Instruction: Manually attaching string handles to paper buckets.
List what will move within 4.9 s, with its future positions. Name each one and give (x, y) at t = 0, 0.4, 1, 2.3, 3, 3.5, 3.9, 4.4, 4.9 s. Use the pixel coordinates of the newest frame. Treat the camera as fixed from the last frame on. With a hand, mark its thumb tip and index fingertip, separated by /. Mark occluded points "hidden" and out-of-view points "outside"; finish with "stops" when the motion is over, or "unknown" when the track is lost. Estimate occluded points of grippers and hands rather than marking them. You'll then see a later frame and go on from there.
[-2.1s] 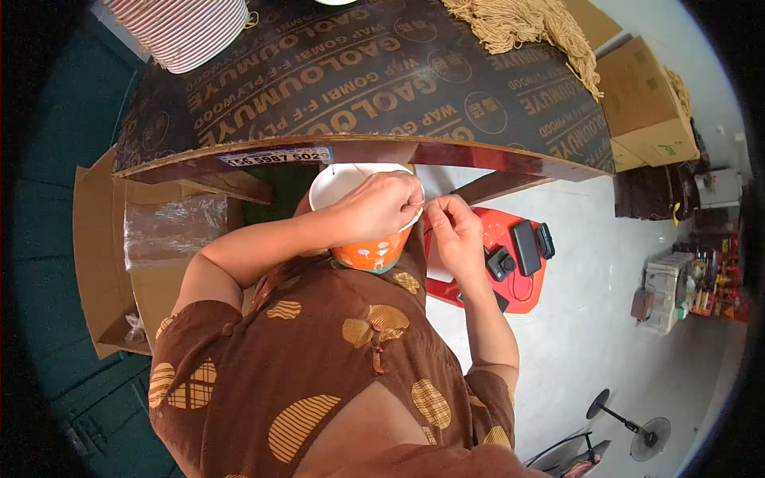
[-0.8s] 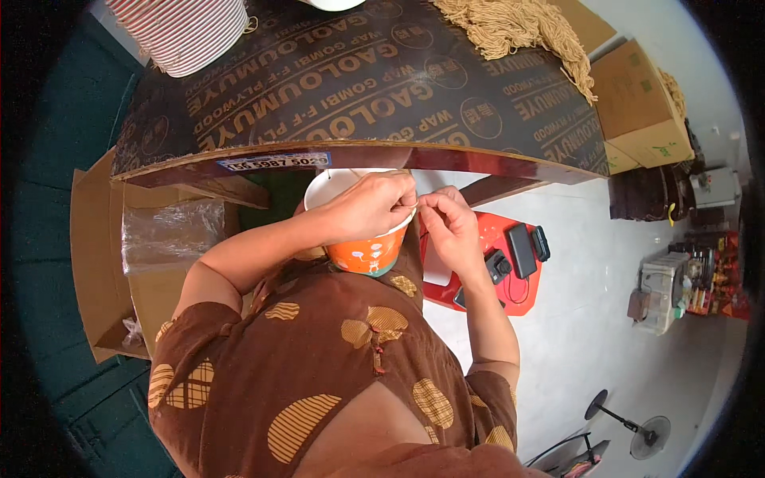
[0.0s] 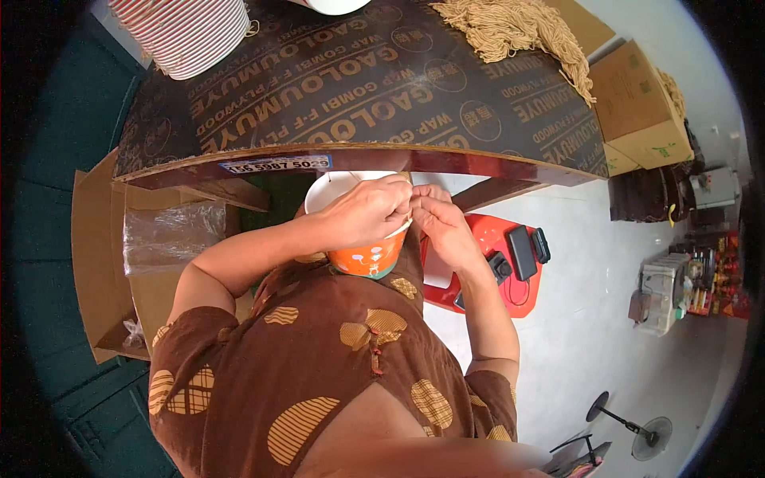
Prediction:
tan string handle: (411, 200) (411, 199) (410, 202) (411, 228) (410, 225) (409, 220) (406, 227) (405, 225) (409, 220)
right hand: (412, 212)/(407, 215) (413, 212)/(406, 215) (409, 221)/(405, 218) (428, 236)/(428, 233) (423, 230)/(422, 236) (425, 231)/(427, 234) (427, 234)/(428, 236) (422, 227)/(425, 223) (410, 226)/(414, 221)

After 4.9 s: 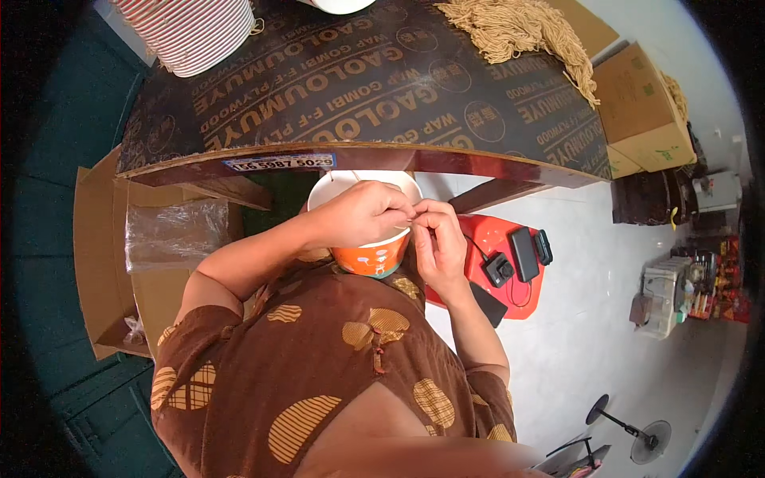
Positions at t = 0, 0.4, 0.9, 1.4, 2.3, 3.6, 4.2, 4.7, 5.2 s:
tan string handle: (412, 220) (409, 215) (414, 214) (409, 212) (404, 206) (405, 207) (411, 207) (412, 203) (397, 203)
left hand: (404, 220)/(404, 218) (401, 215)/(405, 211) (411, 211)/(416, 202) (399, 225)/(395, 222) (394, 232)/(394, 226) (397, 234)/(391, 224) (396, 228)/(390, 231) (395, 237)/(392, 238) (374, 262)/(368, 254)
right hand: (414, 226)/(418, 221) (411, 227)/(414, 223) (409, 228)/(412, 225) (413, 229)/(415, 226) (412, 225)/(414, 225) (411, 227)/(407, 230) (430, 221)/(431, 226) (431, 214)/(435, 220) (428, 215)/(426, 217)

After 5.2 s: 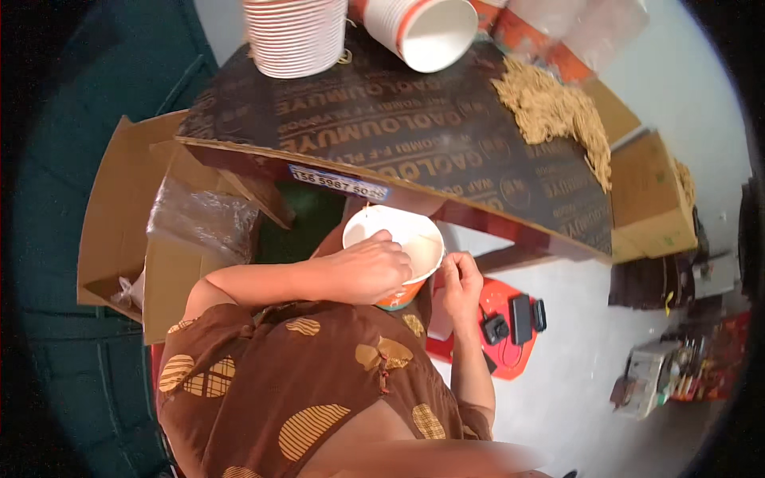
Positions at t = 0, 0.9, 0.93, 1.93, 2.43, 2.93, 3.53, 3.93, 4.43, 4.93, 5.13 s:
orange paper bucket: (393, 253) (54, 109) (56, 97) hidden hidden outside stops
tan string handle: (428, 243) (136, 127) (129, 125) hidden hidden outside stops
orange paper bucket: (435, 33) (435, 33) (435, 33) (435, 33) (435, 33) (435, 33) (435, 31) (443, 33) (471, 60) (420, 102) (425, 102)
left hand: (396, 290)/(392, 282) (68, 137)/(75, 126) (65, 122)/(72, 111) unknown
right hand: (447, 261)/(445, 263) (494, 218)/(485, 213) (499, 214)/(489, 210) (522, 178)/(514, 174) (513, 179)/(506, 175) (512, 180)/(504, 177) (501, 176)/(494, 173) (497, 179)/(491, 177) (497, 182)/(491, 180) (526, 171)/(523, 170) (537, 163)/(536, 165)

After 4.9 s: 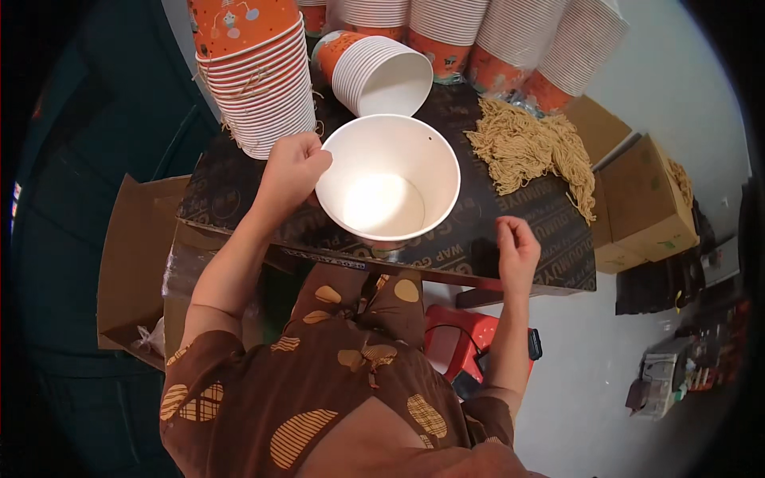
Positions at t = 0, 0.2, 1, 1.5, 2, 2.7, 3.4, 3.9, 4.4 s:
orange paper bucket: (387, 182) (391, 182) (398, 184) (398, 184) (404, 171) stops
tan string handle: hidden hidden hidden (508, 212) (482, 244) (477, 246) (466, 257) (472, 249) (481, 238)
left hand: (324, 154)/(317, 166) (327, 147)/(324, 170) (314, 190)/(318, 213) (293, 195)/(307, 181) (361, 211)/(368, 196) (396, 264)/(403, 259) (382, 278)/(381, 281) (350, 222)/(343, 210) (378, 207)/(376, 195)
right hand: (502, 225)/(499, 224) (514, 214)/(513, 214) (523, 186)/(528, 182) (479, 255)/(483, 254) (443, 270)/(444, 273) (447, 263)/(445, 260) (395, 283)/(395, 277) (422, 268)/(425, 270) (436, 250)/(441, 254)

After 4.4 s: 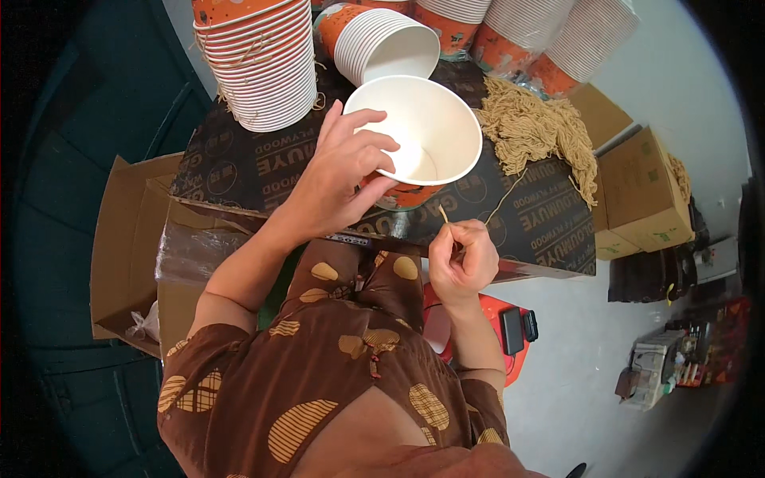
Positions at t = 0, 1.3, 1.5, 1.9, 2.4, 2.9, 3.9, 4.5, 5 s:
tan string handle: (490, 216) (475, 232) (472, 233) (472, 236) (478, 229) (477, 230) (493, 216) stops
left hand: (386, 181)/(386, 168) (399, 208)/(381, 255) (408, 214)/(384, 258) (407, 233)/(387, 254) (403, 219)/(401, 238) (411, 238)/(396, 258) (388, 206)/(394, 169) (393, 200)/(392, 190) (397, 204)/(394, 193)
right hand: (444, 226)/(450, 231) (415, 249)/(427, 248) (410, 251)/(422, 249) (406, 252)/(415, 252) (423, 243)/(429, 245) (412, 250)/(416, 249) (448, 222)/(455, 225) (443, 208)/(449, 213) (444, 206)/(449, 212)

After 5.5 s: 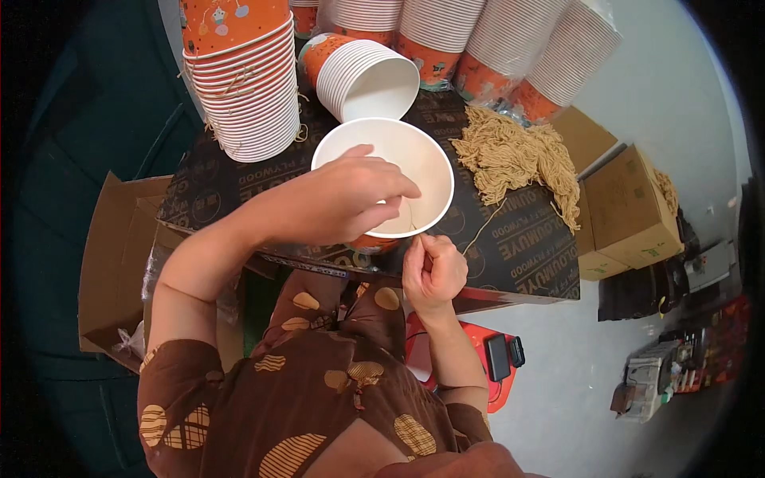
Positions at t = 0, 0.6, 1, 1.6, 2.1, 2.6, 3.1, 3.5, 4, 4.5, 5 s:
orange paper bucket: (382, 183) (382, 179) (363, 203) (289, 324) (323, 320) (341, 321) stops
tan string handle: (470, 244) (474, 238) (461, 258) (334, 363) (356, 328) (378, 344) (392, 342) (401, 335) (392, 343) (390, 334) (389, 329)
left hand: (384, 209)/(412, 197) (410, 214)/(403, 213) (395, 254)/(388, 252) (315, 377)/(306, 374) (352, 318)/(350, 322) (370, 334)/(370, 335) (391, 334)/(389, 338) (391, 341)/(392, 339) (386, 334)/(383, 335) stops
right hand: (416, 233)/(422, 240) (424, 231)/(433, 221) (406, 266)/(414, 242) (329, 370)/(329, 360) (358, 335)/(358, 314) (383, 347)/(391, 345) (394, 346)/(396, 352) (409, 324)/(411, 334) (409, 307)/(408, 299) (396, 336)/(395, 330) (394, 337)/(396, 336)

